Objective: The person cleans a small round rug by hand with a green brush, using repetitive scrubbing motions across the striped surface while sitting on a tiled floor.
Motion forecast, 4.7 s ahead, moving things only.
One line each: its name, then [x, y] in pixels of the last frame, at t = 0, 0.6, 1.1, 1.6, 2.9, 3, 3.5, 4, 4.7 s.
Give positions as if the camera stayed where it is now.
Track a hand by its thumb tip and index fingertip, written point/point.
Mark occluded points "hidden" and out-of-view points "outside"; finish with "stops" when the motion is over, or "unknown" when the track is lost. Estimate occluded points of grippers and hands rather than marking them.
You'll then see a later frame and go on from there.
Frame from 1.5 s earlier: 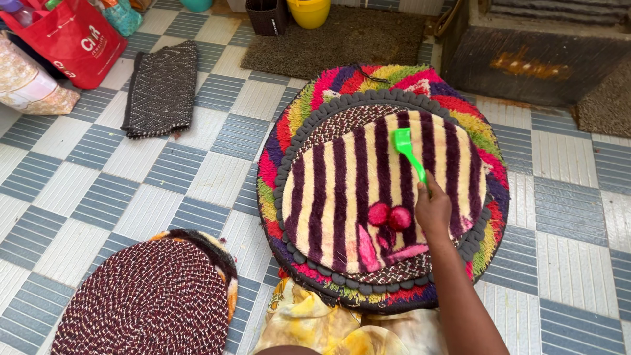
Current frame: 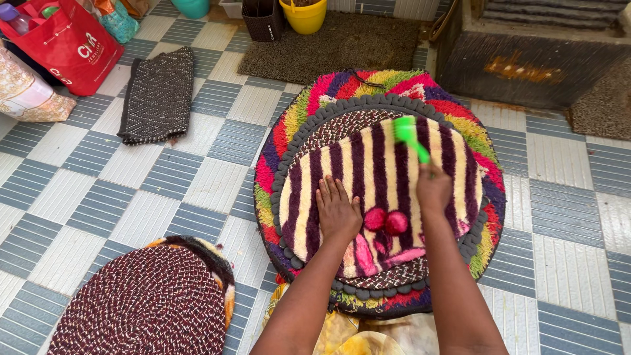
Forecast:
green scrub brush: [412, 140] [445, 147] [459, 171] [487, 191] [411, 221] [403, 228] [492, 232] [531, 235] [528, 229]
left hand: [356, 196]/[335, 179] [356, 197]/[335, 179] [355, 201]/[335, 182] [356, 207]/[339, 186] [355, 212]/[340, 190] [355, 212]/[340, 191] [355, 214]/[340, 192] [354, 214]/[339, 192] [307, 211]/[291, 196]
right hand: [423, 165]/[427, 158] [458, 177]/[464, 171] [474, 200]/[482, 196] [494, 221]/[499, 218] [437, 254]/[442, 244] [431, 259]/[435, 246] [505, 269]/[511, 259] [520, 268]/[529, 254] [493, 195]/[503, 186]

